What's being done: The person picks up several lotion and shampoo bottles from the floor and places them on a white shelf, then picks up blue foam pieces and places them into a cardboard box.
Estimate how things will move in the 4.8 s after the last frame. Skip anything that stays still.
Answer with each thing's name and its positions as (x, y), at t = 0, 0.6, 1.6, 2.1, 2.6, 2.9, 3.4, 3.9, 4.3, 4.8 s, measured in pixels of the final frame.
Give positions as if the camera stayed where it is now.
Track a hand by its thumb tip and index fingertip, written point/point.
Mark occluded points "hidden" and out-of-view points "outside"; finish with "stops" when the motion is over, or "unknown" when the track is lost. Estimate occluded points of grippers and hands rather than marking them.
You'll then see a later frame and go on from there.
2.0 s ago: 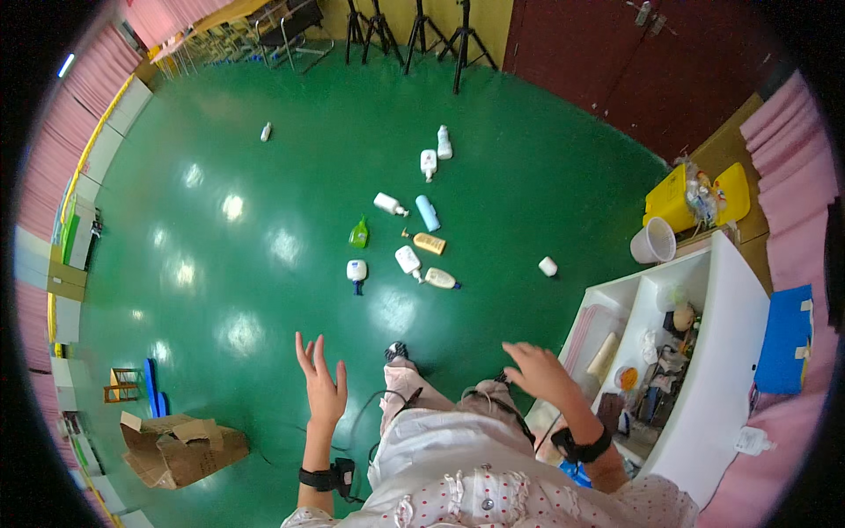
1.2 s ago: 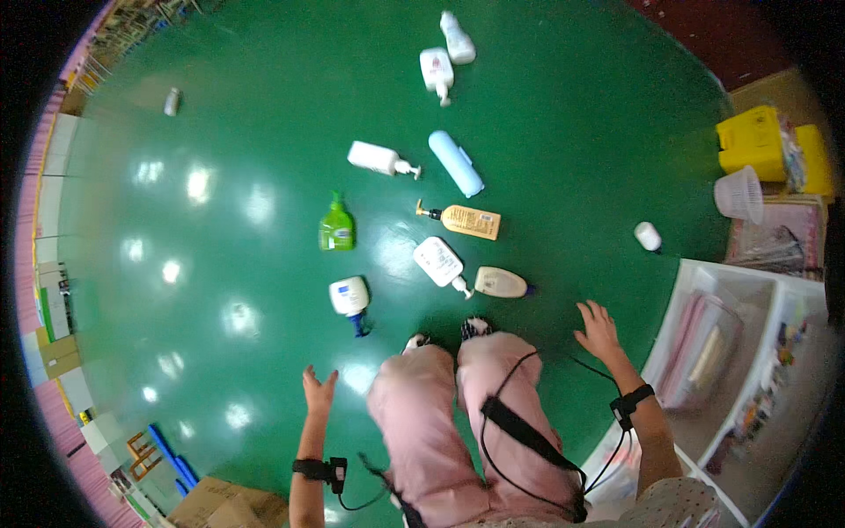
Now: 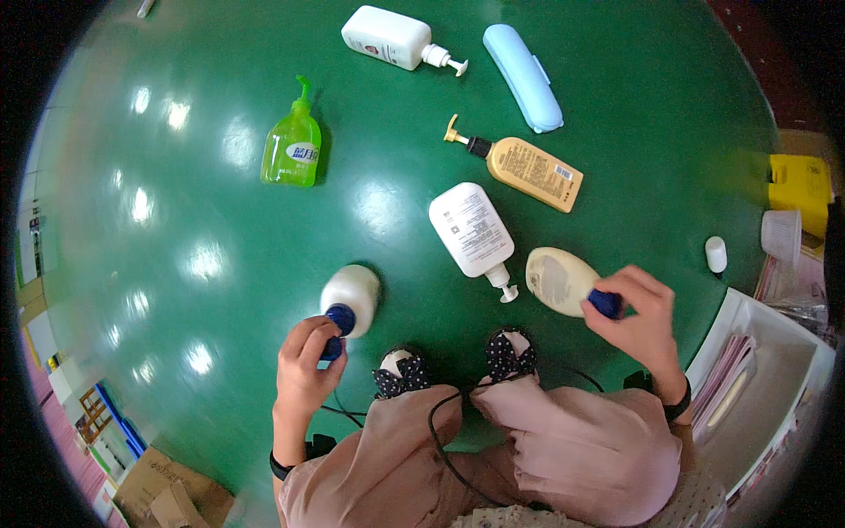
white bottle with dark blue pump: (349, 301) (365, 311) (364, 302) (285, 316) hidden hidden hidden hidden hidden hidden
cream lotion bottle with dark blue cap: (565, 282) (408, 303) (391, 306) (334, 329) hidden hidden hidden hidden hidden hidden
white pump bottle with red logo: (471, 230) (471, 230) (471, 230) (461, 251) hidden hidden hidden hidden hidden hidden
left hand: (337, 343)/(331, 331) (373, 361)/(339, 301) (411, 351)/(407, 313) (276, 380)/(259, 330) unknown
right hand: (591, 306)/(601, 289) (414, 361)/(426, 334) (433, 352)/(418, 323) (485, 297)/(496, 273) (726, 479)/(738, 462) unknown

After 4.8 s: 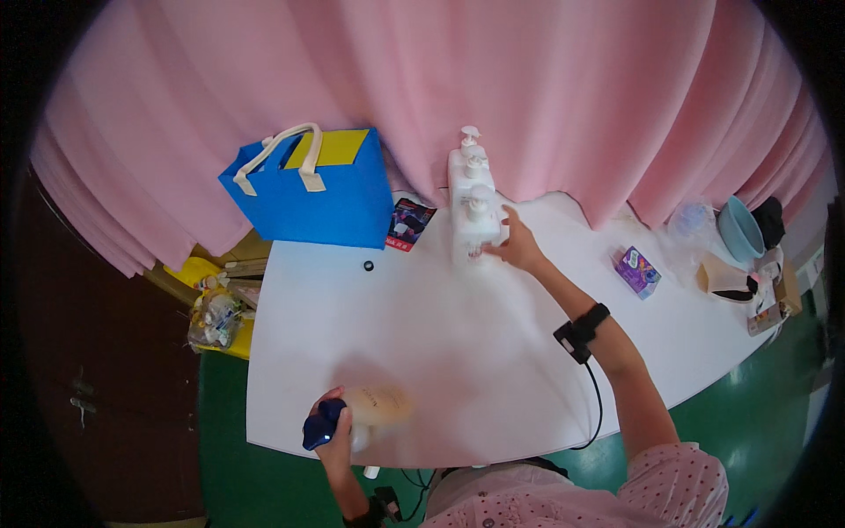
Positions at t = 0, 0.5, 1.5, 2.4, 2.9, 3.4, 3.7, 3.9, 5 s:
white bottle with dark blue pump: (355, 436) (370, 419) (399, 402) (405, 388) (403, 392) (401, 395) (406, 395) (405, 391) (543, 261)
cream lotion bottle with dark blue cap: (374, 405) (403, 398) (447, 340) (447, 340) (533, 283) (510, 189) (503, 170) (495, 166) (495, 166)
white pump bottle with red logo: (475, 231) (464, 224) (460, 219) (471, 221) stops
left hand: (350, 411)/(336, 395) (370, 387)/(373, 386) (403, 381)/(398, 376) (404, 370)/(400, 366) (400, 374)/(399, 368) (399, 383)/(397, 376) (402, 377)/(399, 369) (401, 376)/(397, 370) (402, 412)/(353, 394)
right hand: (483, 243)/(503, 207) (419, 421)/(396, 370) (457, 231)/(480, 186) (455, 366)/(439, 314) (539, 290)/(537, 256) (513, 194)/(516, 163) (503, 177)/(515, 146) (499, 203)/(517, 166) (552, 261)/(565, 229)

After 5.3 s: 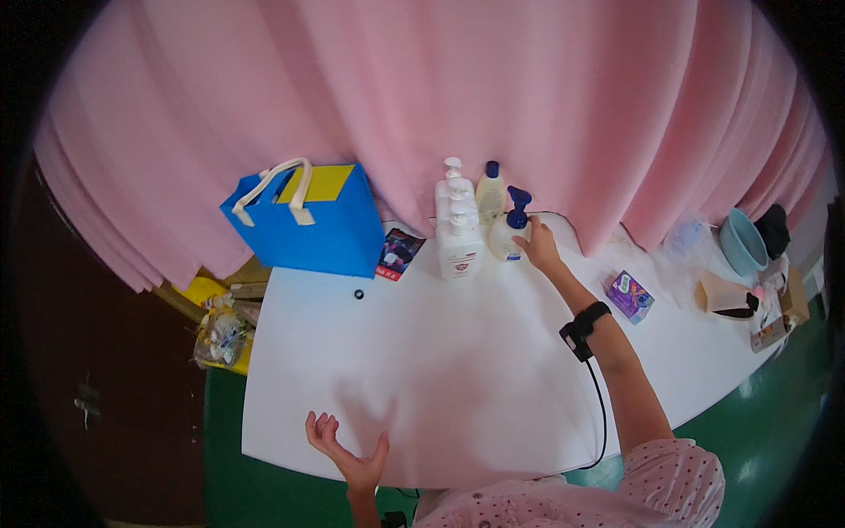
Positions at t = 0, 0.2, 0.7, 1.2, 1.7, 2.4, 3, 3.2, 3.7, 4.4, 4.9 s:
small white bottle with black pump: hidden hidden (367, 499) (367, 499) (367, 499) (354, 508) outside outside outside outside outside
left hand: (377, 437)/(333, 418) (366, 460)/(320, 446) outside/(409, 527) outside outside outside outside outside outside outside outside
right hand: (515, 237)/(530, 216) (520, 231)/(525, 206) (501, 495)/(472, 489) outside outside (367, 513)/(361, 508) outside outside outside outside outside

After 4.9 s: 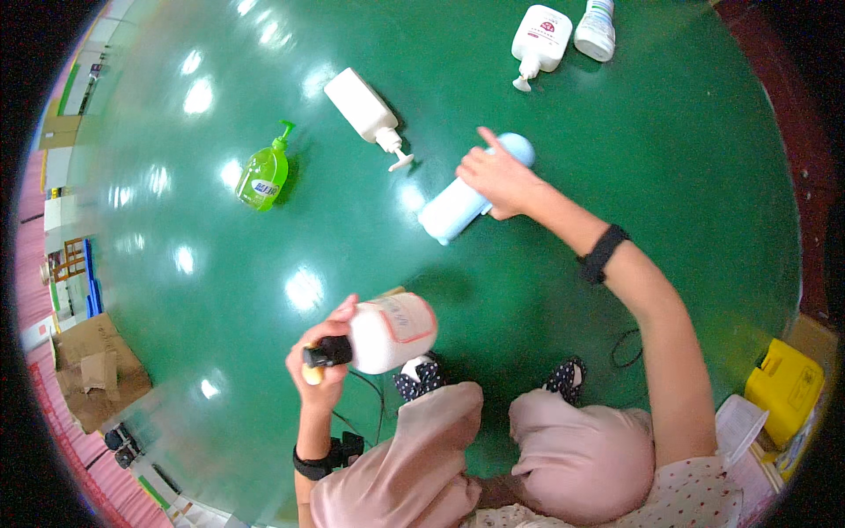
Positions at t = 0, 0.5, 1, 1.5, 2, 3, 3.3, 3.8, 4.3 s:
light blue oblong case: (475, 189) (772, 457) hidden hidden hidden hidden hidden hidden hidden
right hand: (497, 203)/(476, 170) (727, 523)/(767, 473) unknown

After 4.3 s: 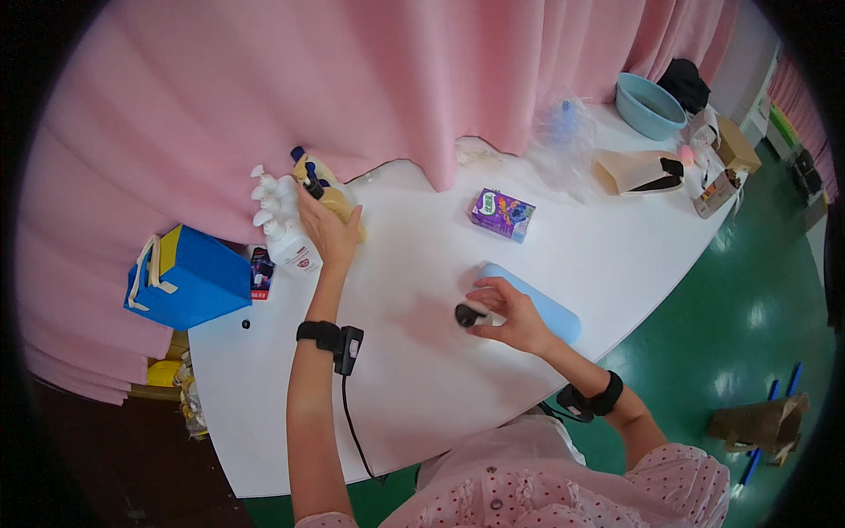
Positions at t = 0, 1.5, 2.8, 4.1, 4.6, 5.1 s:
small white bottle with black pump: (483, 309) (354, 248) (348, 244) (348, 244) (348, 244) hidden
light blue oblong case: (532, 301) (532, 301) (526, 314) (347, 250) (347, 250) hidden
left hand: (356, 209)/(299, 185) (358, 267)/(334, 270) (371, 277)/(358, 258) (390, 302)/(354, 300) outside outside
right hand: (471, 333)/(474, 286) (366, 270)/(357, 226) (533, 347)/(524, 278) (389, 336)/(367, 345) outside outside

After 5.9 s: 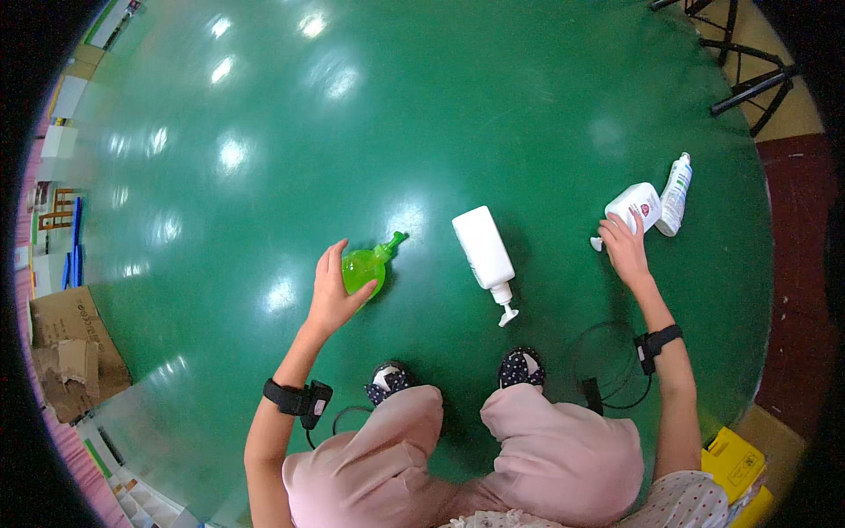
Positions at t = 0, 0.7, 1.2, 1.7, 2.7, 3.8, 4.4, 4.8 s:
green soap pump bottle: (362, 271) (363, 288) (413, 268) (432, 269) stops
square white pump bottle: (483, 248) (483, 248) (483, 248) (483, 248) (529, 339) (491, 222) (507, 226) (500, 217)
white pump bottle with red logo: (632, 210) (563, 244) (540, 255) (540, 255) (540, 255) (540, 255) (539, 259) (536, 261)
tall white bottle with blue-green label: (675, 195) (675, 195) (675, 195) (656, 180) (590, 282) (590, 282) (587, 271) (580, 255)
left hand: (369, 283)/(344, 241) (408, 252)/(393, 250) (399, 273)/(396, 279) (399, 319)/(372, 301) (508, 376)/(524, 356) (450, 258)/(449, 208) (516, 240)/(506, 195) (525, 271)/(550, 232)
right hand: (606, 243)/(603, 232) (580, 242)/(575, 226) (620, 291)/(625, 284) (646, 200)/(653, 197) (574, 351)/(583, 328) (594, 290)/(615, 257) (553, 301)/(573, 247) (559, 268)/(560, 240)

